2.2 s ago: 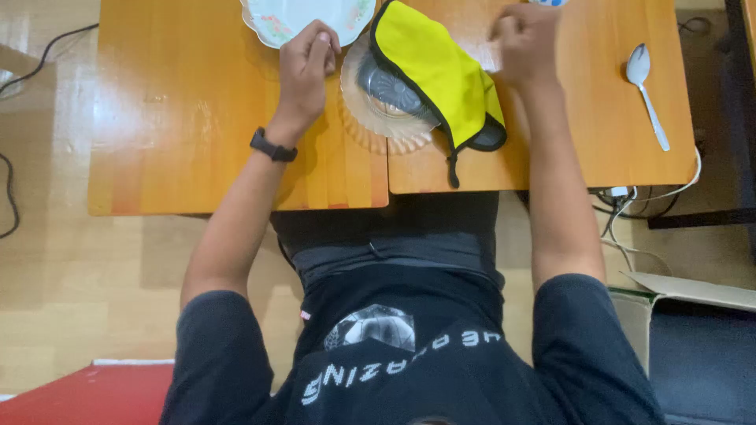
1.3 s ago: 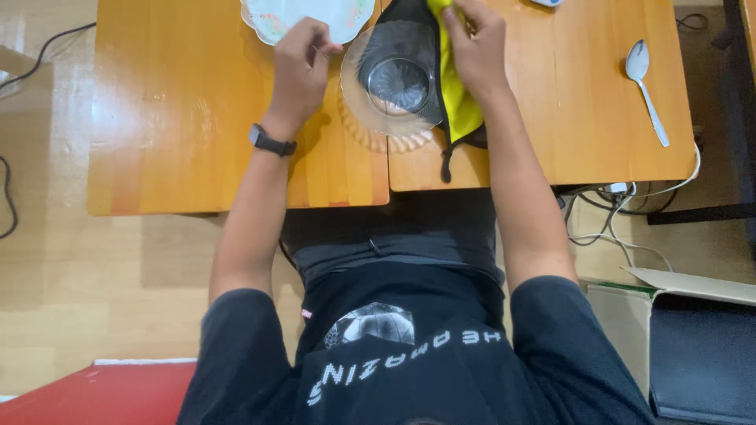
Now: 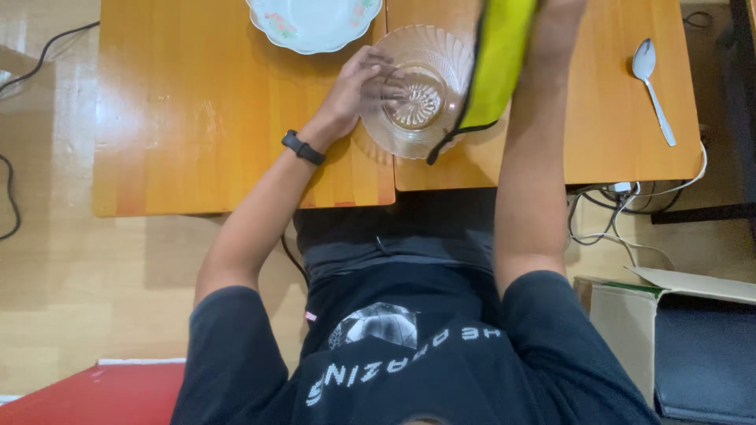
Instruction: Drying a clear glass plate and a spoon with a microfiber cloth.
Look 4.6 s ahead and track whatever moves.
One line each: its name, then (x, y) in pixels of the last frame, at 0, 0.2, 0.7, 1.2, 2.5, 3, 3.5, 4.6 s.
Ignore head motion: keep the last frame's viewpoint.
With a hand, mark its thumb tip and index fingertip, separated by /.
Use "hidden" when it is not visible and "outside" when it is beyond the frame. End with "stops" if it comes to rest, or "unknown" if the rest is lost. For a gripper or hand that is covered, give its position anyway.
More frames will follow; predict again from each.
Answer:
yellow and gray microfiber cloth: (496, 65) (411, 95) (429, 106) (404, 99) (419, 145) (407, 93) (407, 79) (403, 94)
left hand: (378, 67)/(390, 59) (369, 61)/(385, 51) (380, 66)/(399, 55) (374, 70)/(382, 72) (346, 34)/(396, 53) (350, 35)/(391, 48) (377, 82)/(387, 62) (371, 59)/(388, 59)
right hand: outside (426, 85)/(409, 76) (434, 55)/(418, 56) (419, 100)/(410, 93) (411, 143)/(403, 134) (468, 20)/(472, 19) (432, 67)/(434, 49) (387, 111)/(386, 82)

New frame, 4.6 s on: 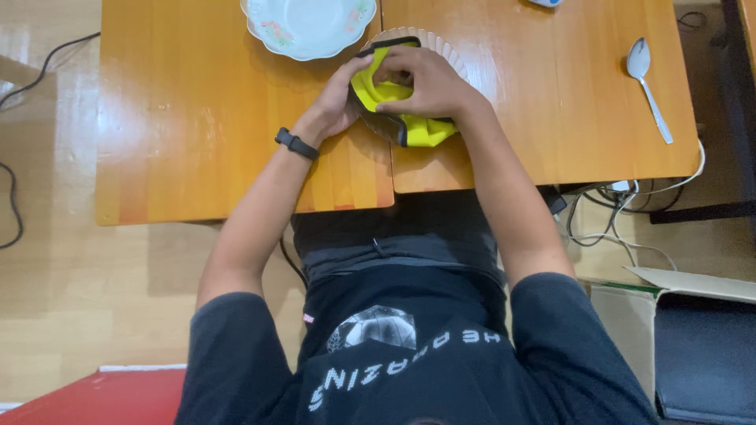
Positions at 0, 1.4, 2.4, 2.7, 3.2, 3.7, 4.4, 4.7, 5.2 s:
right hand: (384, 112)/(382, 83) (385, 104)/(380, 83) (383, 101)/(382, 83) (381, 95)/(384, 61) (379, 92)/(382, 86) (387, 82)/(396, 79) (383, 91)/(384, 77) (392, 76)/(397, 65) (389, 76)/(397, 67)

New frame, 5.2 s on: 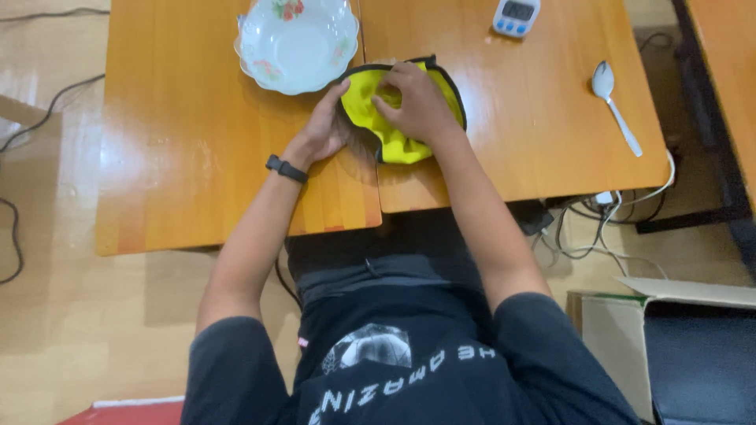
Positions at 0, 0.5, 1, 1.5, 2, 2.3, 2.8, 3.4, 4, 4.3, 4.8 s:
right hand: (378, 100)/(385, 92) (378, 100)/(384, 90) (380, 99)/(386, 87) (380, 95)/(389, 88) (380, 95)/(386, 81) (377, 112)/(379, 101) (372, 116)/(382, 108) (378, 99)/(384, 85) (369, 115)/(373, 100) (380, 89)/(388, 79) (379, 94)/(386, 83)

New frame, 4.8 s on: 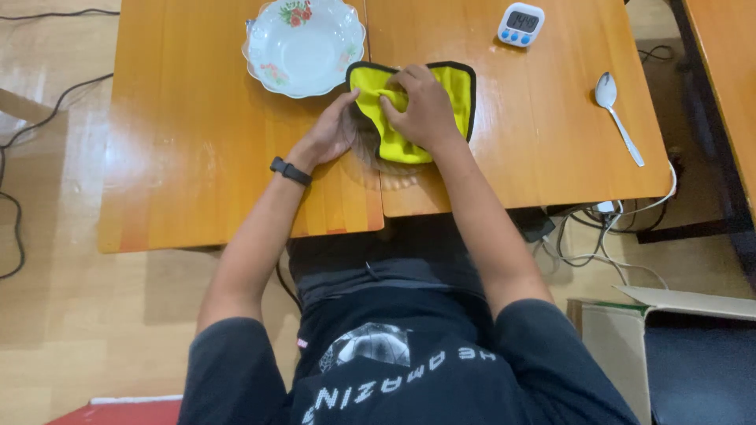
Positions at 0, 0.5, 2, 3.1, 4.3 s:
right hand: (385, 99)/(392, 88) (380, 108)/(390, 102) (378, 111)/(393, 109) (371, 118)/(373, 82) (378, 112)/(384, 90)

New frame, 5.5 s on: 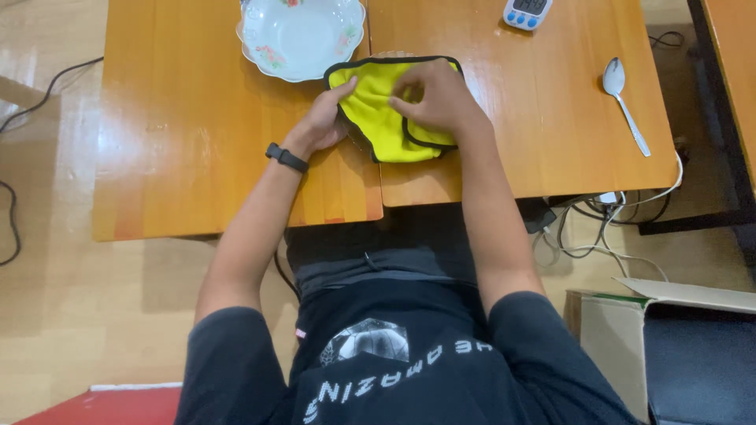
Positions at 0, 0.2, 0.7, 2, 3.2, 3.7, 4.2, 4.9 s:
left hand: (354, 81)/(372, 87) (351, 78)/(369, 87) (356, 76)/(375, 84) (359, 82)/(372, 90) (364, 85)/(354, 83) (362, 90)/(365, 81) (364, 91)/(366, 84) (360, 95)/(372, 87)
right hand: (395, 104)/(396, 92) (405, 116)/(406, 117) (402, 124)/(392, 110) (379, 121)/(386, 62) (378, 120)/(381, 66) (376, 127)/(370, 83) (377, 128)/(368, 87) (381, 119)/(381, 67)

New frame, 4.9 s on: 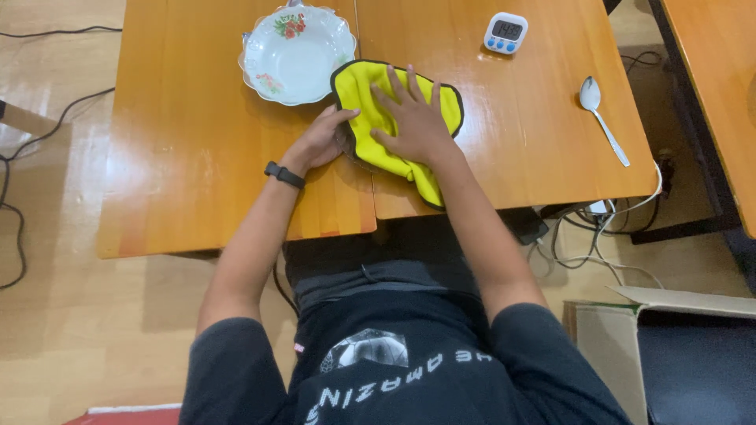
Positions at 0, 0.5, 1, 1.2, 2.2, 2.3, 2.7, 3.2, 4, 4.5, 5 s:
right hand: (375, 135)/(374, 87) (378, 129)/(381, 80) (382, 124)/(384, 78) (383, 124)/(385, 78) (375, 136)/(368, 93) (374, 140)/(366, 98) (375, 138)/(363, 98) (375, 135)/(363, 93) (375, 131)/(368, 91) (376, 134)/(364, 96) (374, 142)/(361, 111)

